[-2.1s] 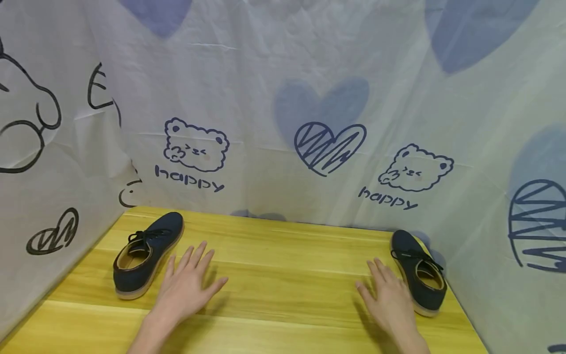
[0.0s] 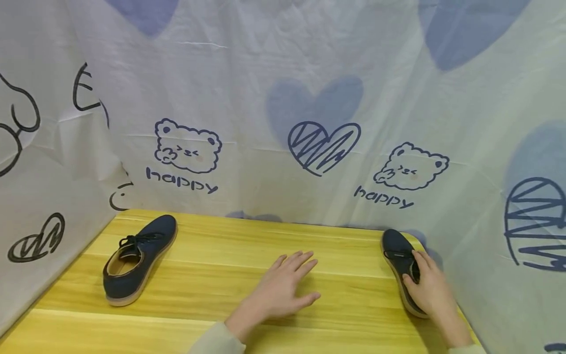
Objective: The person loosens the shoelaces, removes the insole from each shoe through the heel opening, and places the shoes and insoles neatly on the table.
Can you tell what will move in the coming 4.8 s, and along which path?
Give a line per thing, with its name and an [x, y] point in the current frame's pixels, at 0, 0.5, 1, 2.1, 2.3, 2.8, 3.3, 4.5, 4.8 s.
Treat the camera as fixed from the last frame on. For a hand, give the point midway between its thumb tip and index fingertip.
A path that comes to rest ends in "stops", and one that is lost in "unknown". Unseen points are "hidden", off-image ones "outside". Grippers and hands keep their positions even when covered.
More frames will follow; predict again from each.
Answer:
navy lace-up shoe: [406, 271] [383, 274] [363, 276] [326, 284] [314, 286] [293, 292] [279, 298] [273, 302] [273, 302]
black shoelace: [400, 255] [377, 262] [358, 266] [322, 283] [313, 287] [291, 290] [278, 295] stops
right hand: [399, 258] [381, 263] [363, 267] [329, 281] [321, 282] [302, 288] [286, 292] [285, 265] [284, 270]

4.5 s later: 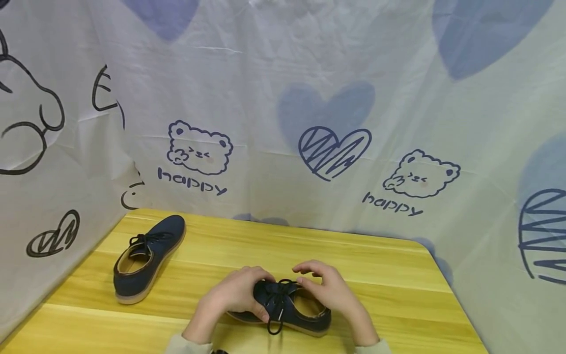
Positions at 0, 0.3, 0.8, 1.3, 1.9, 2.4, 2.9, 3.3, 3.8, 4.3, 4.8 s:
black shoelace: [279, 297] [281, 296] [280, 296] [280, 296] [281, 295] [282, 293] [284, 291] [285, 290] [286, 288] stops

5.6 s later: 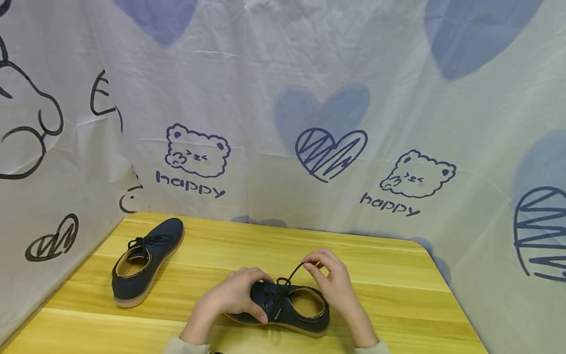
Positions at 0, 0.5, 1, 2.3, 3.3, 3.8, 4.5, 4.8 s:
right hand: [301, 258] [303, 257] [306, 255] [311, 251] [320, 247] [322, 247] [326, 246] [327, 245]

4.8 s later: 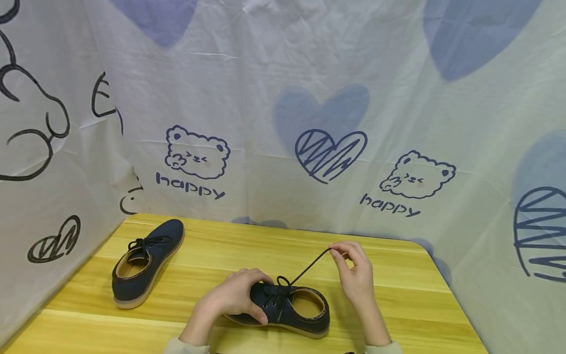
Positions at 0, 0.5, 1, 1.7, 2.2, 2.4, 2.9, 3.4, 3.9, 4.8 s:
black shoelace: [293, 282] [294, 281] [294, 282] [296, 282] [296, 281] [296, 281] [299, 280] [302, 279] [305, 284] [297, 287]
right hand: [327, 245] [330, 245] [333, 245] [338, 244] [341, 243] [342, 242] [346, 242] [356, 241] [367, 244] [351, 270]

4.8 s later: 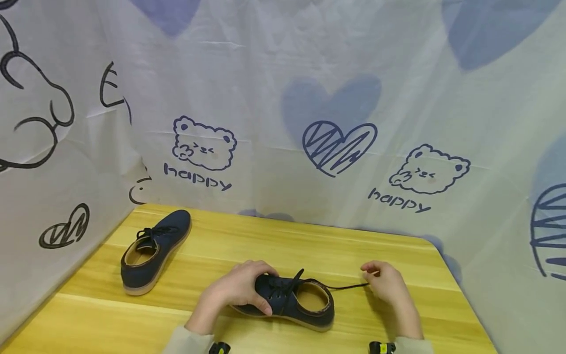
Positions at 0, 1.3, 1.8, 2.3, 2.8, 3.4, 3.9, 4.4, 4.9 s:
black shoelace: [302, 280] [291, 283] [296, 282] [297, 296] [293, 301] [290, 295] [286, 291] stops
right hand: [357, 265] [292, 267] [303, 263] [312, 309] [306, 338] [304, 315] [289, 278] stops

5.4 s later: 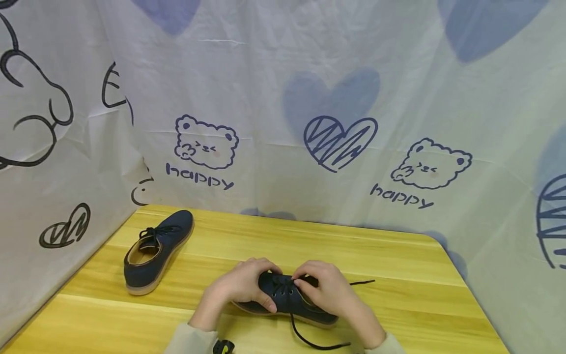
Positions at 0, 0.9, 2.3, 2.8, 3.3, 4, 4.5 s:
right hand: [291, 276] [295, 269] [291, 274] [295, 266] [300, 264] [293, 263] [286, 277]

